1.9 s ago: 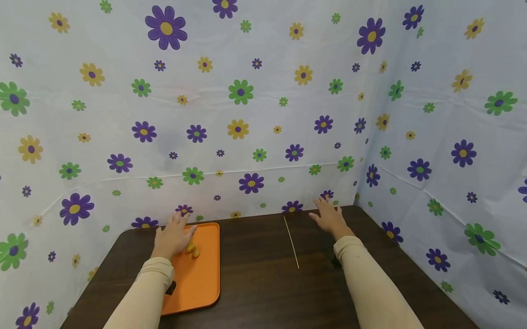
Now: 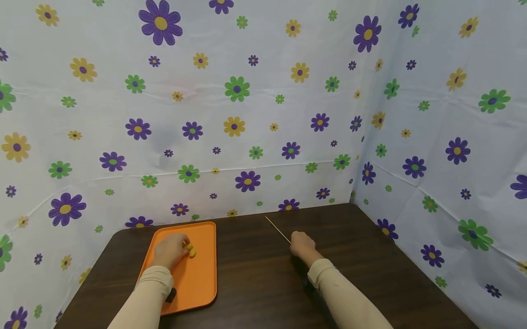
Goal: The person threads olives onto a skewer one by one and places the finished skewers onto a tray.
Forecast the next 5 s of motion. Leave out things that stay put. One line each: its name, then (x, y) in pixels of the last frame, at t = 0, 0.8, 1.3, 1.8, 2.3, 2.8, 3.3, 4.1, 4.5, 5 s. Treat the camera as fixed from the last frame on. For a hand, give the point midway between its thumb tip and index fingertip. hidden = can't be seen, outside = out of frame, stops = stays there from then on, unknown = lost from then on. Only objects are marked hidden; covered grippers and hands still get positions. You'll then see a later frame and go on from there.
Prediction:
thin wooden skewer: (284, 236) (290, 220) (293, 214) (295, 210) (291, 210) (284, 208) (274, 209) (261, 213) stops
green olive: (189, 247) (191, 237) (191, 234) (196, 231) (206, 224) (211, 222) (216, 220) (223, 220) stops
left hand: (185, 251) (190, 242) (189, 237) (194, 234) (204, 227) (210, 224) (214, 223) (222, 222) stops
right hand: (294, 250) (303, 225) (312, 217) (314, 212) (308, 212) (303, 208) (296, 208) (286, 213) (282, 215) (283, 216)

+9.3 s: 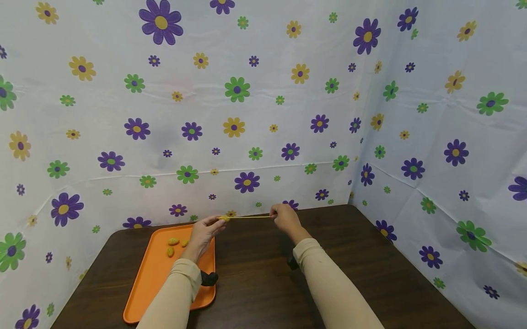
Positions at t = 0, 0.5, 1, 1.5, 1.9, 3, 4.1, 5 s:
thin wooden skewer: (250, 217) (249, 217) (248, 217) (246, 217) (244, 217) (238, 217) (233, 219) (228, 218)
green olive: (224, 218) (225, 218) (226, 218) (227, 218) (227, 218) (231, 219) (234, 220) (237, 219)
left hand: (221, 221) (222, 220) (223, 220) (223, 220) (224, 221) (226, 220) (231, 221) (234, 221)
right hand: (274, 219) (272, 219) (271, 219) (271, 220) (269, 220) (265, 220) (260, 221) (255, 222)

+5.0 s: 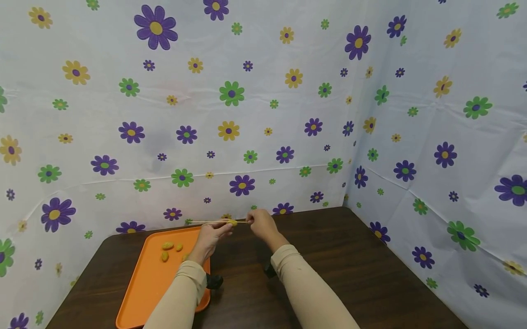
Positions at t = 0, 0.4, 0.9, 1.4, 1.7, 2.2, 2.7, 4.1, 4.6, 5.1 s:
thin wooden skewer: (223, 221) (219, 221) (236, 216) (242, 217) (243, 219) (243, 221) (240, 223) (234, 226) stops
green olive: (232, 222) (232, 222) (244, 217) (251, 220) (251, 221) (252, 224) (251, 225) stops
green olive: hidden hidden hidden (186, 258) (186, 259) (189, 248) (194, 229) (203, 227) (205, 225) (207, 225)
left hand: (229, 224) (228, 225) (206, 229) (189, 249) (187, 260) (187, 250) (194, 232) (202, 228) stops
right hand: (250, 224) (245, 225) (258, 219) (265, 221) (265, 223) (266, 225) (264, 226) stops

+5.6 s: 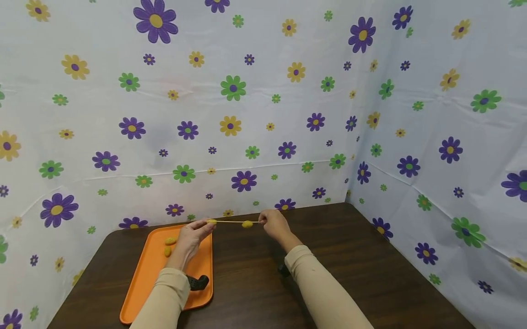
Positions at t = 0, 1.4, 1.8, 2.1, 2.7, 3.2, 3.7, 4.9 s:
green olive: (212, 222) (221, 221) (222, 221) (224, 222) (227, 223) (229, 224) (230, 225) (233, 221)
left hand: (210, 223) (219, 222) (221, 223) (222, 224) (226, 224) (228, 225) (228, 226) (201, 230)

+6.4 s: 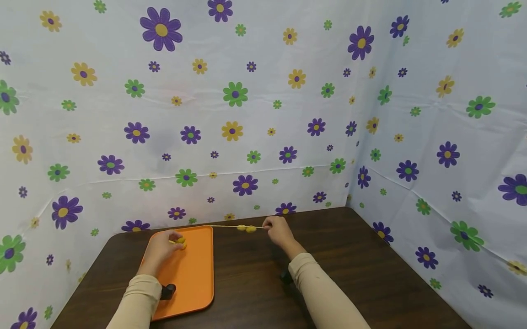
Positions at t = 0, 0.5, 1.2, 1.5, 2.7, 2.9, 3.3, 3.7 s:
green olive: (180, 240) (197, 235) (207, 233) (208, 232) (213, 229) (213, 229) stops
left hand: (179, 244) (197, 239) (207, 237) (207, 235) (210, 230) (211, 230) (213, 230) (215, 231)

